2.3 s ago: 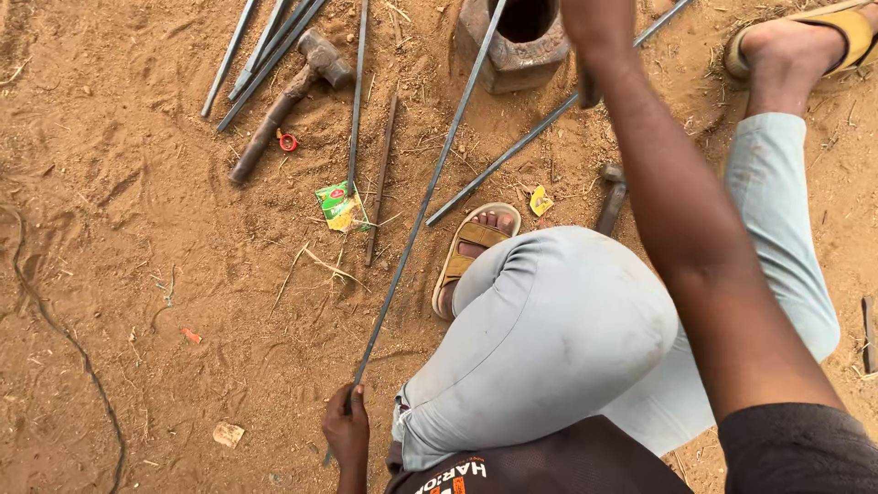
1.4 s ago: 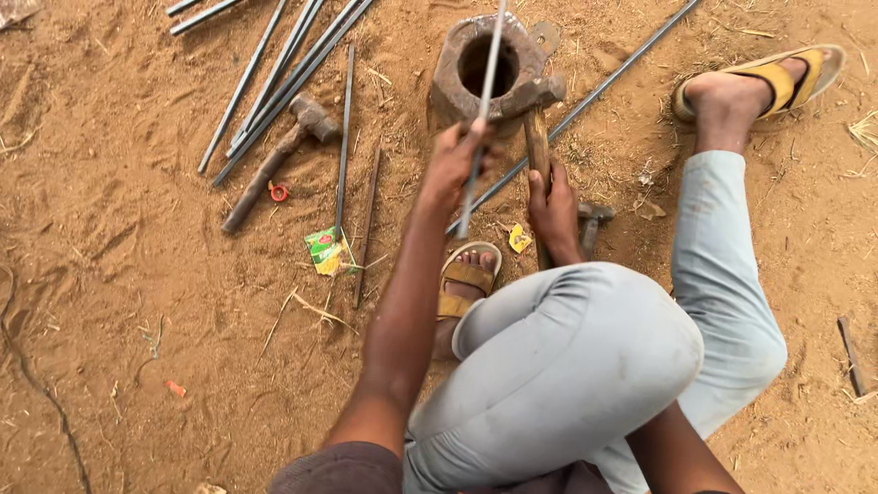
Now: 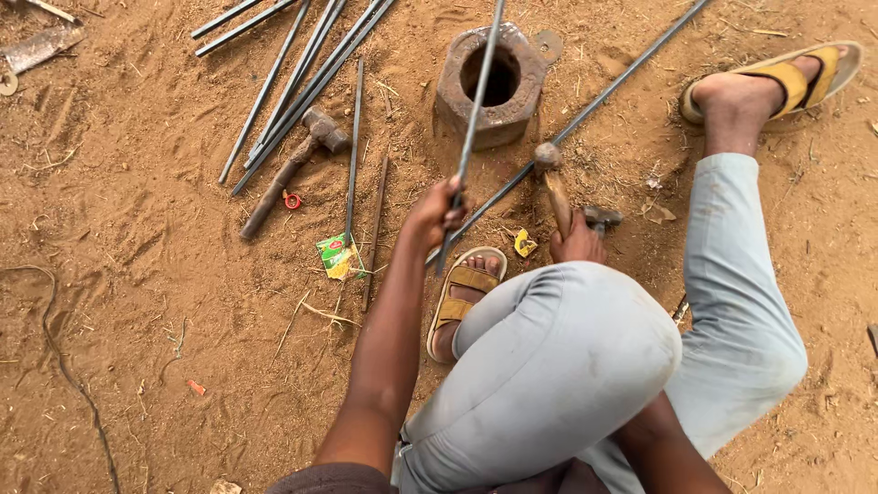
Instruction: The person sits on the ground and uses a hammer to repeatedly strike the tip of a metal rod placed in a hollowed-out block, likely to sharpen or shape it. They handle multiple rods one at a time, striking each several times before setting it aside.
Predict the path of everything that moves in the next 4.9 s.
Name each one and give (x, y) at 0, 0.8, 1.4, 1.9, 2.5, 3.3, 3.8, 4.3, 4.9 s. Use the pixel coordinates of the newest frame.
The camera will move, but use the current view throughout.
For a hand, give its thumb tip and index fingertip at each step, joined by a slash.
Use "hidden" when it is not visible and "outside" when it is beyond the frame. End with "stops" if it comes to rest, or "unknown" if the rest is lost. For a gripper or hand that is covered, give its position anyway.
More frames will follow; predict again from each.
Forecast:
hammer with light wooden handle: (558, 203) (586, 94) (560, 93) (528, 94) (565, 155) (565, 208) stops
long gray metal rod: (483, 82) (456, 226) (471, 226) (455, 209) (470, 133) (580, 2) outside outside (522, 60)
left hand: (456, 182)/(466, 192) (393, 429)/(394, 457) (396, 444)/(404, 458) (388, 430)/(387, 460) (437, 255)/(444, 262) outside outside outside (514, 98)/(523, 110)
right hand: (561, 237)/(572, 219) (560, 114)/(589, 87) (545, 92)/(557, 81) (515, 91)/(536, 73) (553, 175)/(557, 182) (552, 216)/(566, 226) (549, 210)/(566, 214) (548, 210)/(567, 211) (550, 214)/(563, 220)

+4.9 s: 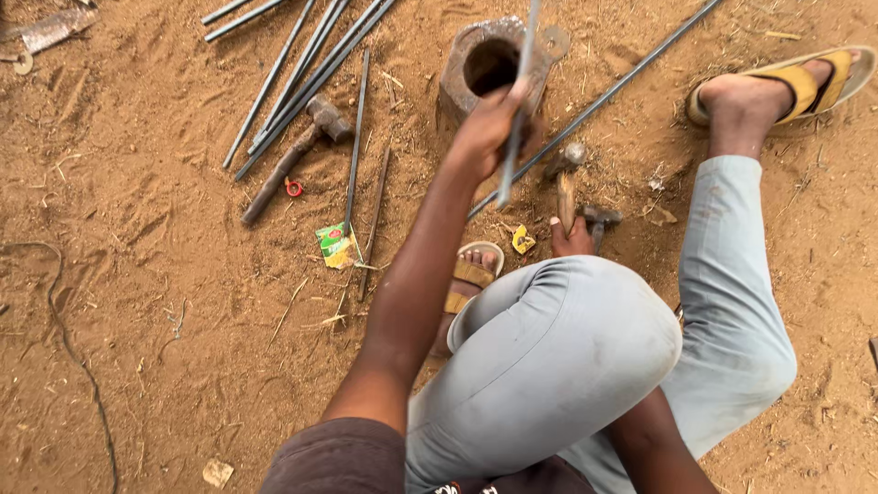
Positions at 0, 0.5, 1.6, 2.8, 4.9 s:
hammer with light wooden handle: (567, 206) (568, 132) (554, 143) (553, 148) (597, 210)
long gray metal rod: (527, 55) (494, 95) (507, 63) (507, 63) outside
left hand: (518, 93)/(526, 106) (478, 154)/(478, 161) (498, 129)/(507, 134) (493, 129)/(510, 135) outside
right hand: (552, 212)/(564, 219) (555, 157)/(559, 158) (540, 148)/(549, 162) (541, 158)/(546, 168) (579, 213)/(578, 233)

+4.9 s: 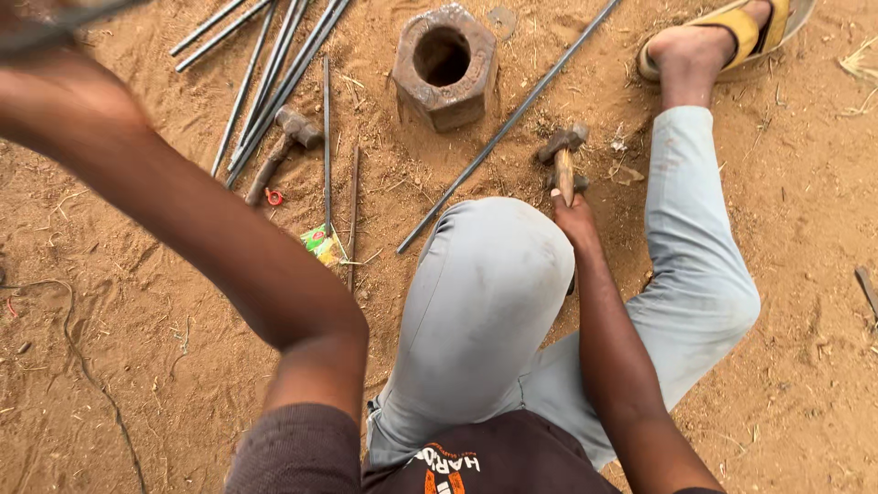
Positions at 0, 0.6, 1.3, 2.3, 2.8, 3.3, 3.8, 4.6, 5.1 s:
hammer with light wooden handle: (565, 178) (571, 182) (575, 183) (538, 106) (526, 84) (541, 80) (522, 97) (598, 194) (599, 214)
long gray metal rod: (69, 21) (400, 138) (395, 215) (394, 204) (411, 197) (406, 203) (402, 202) (523, 139) (523, 139)
left hand: outside (345, 170)/(385, 150) (395, 217)/(384, 228) (356, 294)/(355, 307) (365, 298)/(373, 328) (364, 299)/(360, 305) (359, 303)/(354, 309) (381, 163)/(369, 155) (274, 84)/(254, 81)
right hand: (549, 184)/(551, 204) (557, 189)/(562, 205) (562, 191)/(574, 204) (512, 49)/(517, 68) (506, 35)/(511, 41) (523, 36)/(526, 43) (506, 62)/(507, 73) (645, 17)/(638, 37) (662, 24)/(655, 44)

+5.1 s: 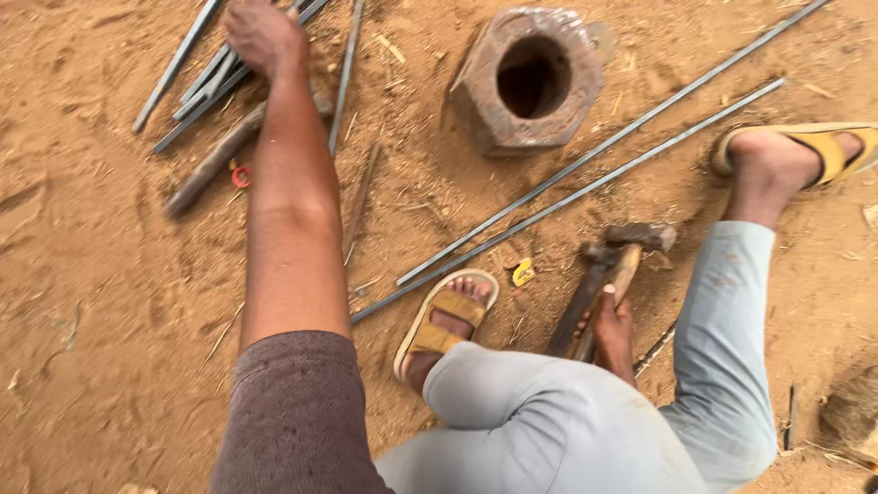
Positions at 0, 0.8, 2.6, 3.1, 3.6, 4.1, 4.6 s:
hammer with light wooden handle: (617, 285) (609, 253) (612, 269) (615, 272) (660, 255) (590, 248) (608, 221)
long gray metal rod: hidden (387, 82) (358, 41) (365, 136) (368, 178) (369, 201) (416, 94)
left hand: (272, 1)/outside (353, 276)/(361, 276) outside unknown
right hand: (768, 124)/(744, 136) (598, 263)/(587, 274) (621, 245)/(592, 258) (623, 251)/(599, 254) (648, 248)/(640, 253) (582, 257)/(576, 255) (593, 232)/(603, 233)

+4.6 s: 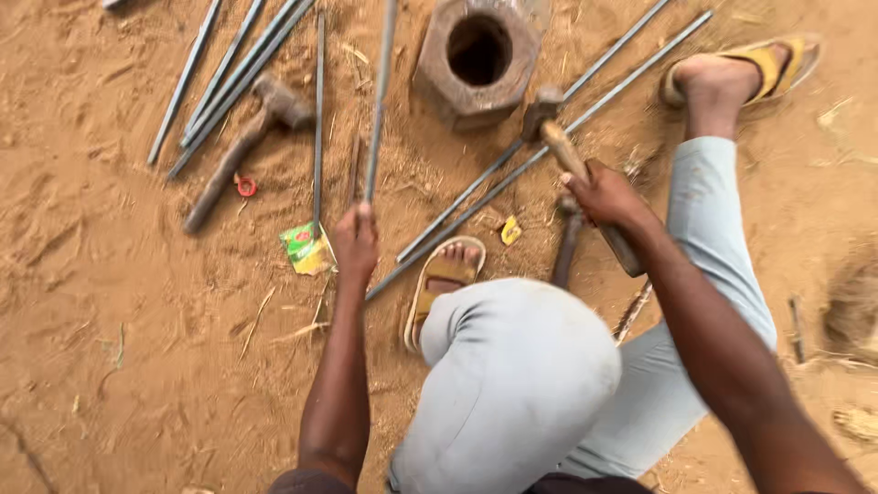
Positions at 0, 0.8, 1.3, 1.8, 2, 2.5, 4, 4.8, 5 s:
hammer with light wooden handle: (576, 172) (517, 207) (523, 202) (522, 206) (522, 204) (592, 130) (534, 83) (533, 127) (532, 128)
long gray metal rod: (381, 89) (590, 15) (601, 3) (588, 26) (498, 68) (464, 88) (448, 130) (555, 31) (566, 23)
left hand: (365, 207)/(373, 229) outside outside outside (493, 96)/(499, 100) (443, 166)/(451, 159) (401, 282)/(413, 276) outside/(561, 7) outside
right hand: (564, 183)/(575, 185) (540, 207)/(544, 208) (530, 206)/(532, 208) (526, 210)/(527, 213) (528, 210)/(528, 211) (570, 159)/(579, 138) (526, 67)/(523, 81) (521, 137)/(524, 150) (521, 139)/(525, 154)

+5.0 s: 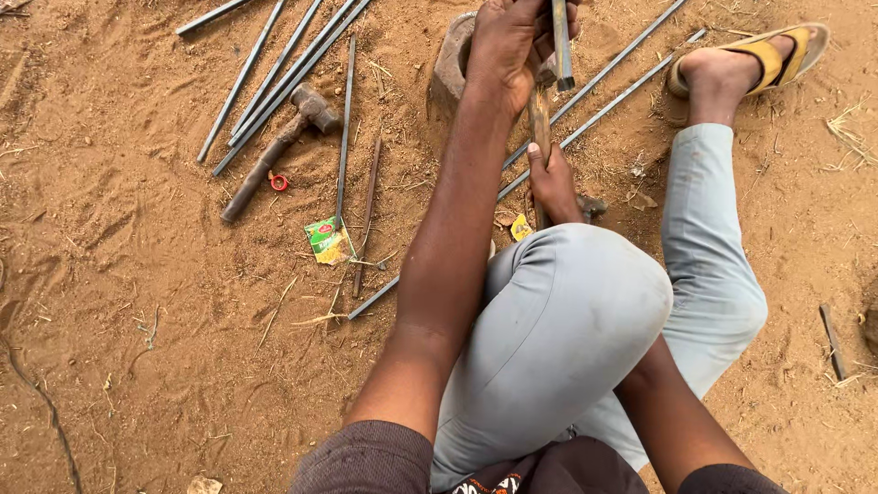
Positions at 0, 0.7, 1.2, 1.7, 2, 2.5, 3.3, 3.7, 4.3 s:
hammer with light wooden handle: (540, 133) (565, 104) (530, 85) (543, 90) (528, 89) (503, 83) (536, 132) (536, 132) (551, 113)
long gray metal rod: (560, 21) (457, 113) (456, 149) (443, 185) (434, 191) (440, 195) (509, 42) (529, 12) (456, 125)
left hand: outside (432, 226)/(431, 211) (411, 304)/(409, 287) (392, 378)/(388, 359) (381, 427)/(377, 407) (368, 436)/(363, 416) (501, 34)/(525, 48) outside (418, 276)/(424, 278)
right hand: (531, 143)/(535, 158) (559, 115)/(561, 113) (521, 57)/(522, 73) (534, 60)/(544, 61) (515, 58)/(518, 66) (497, 73)/(498, 92) (528, 140)/(546, 146) (528, 143)/(543, 152) (550, 126)/(551, 129)

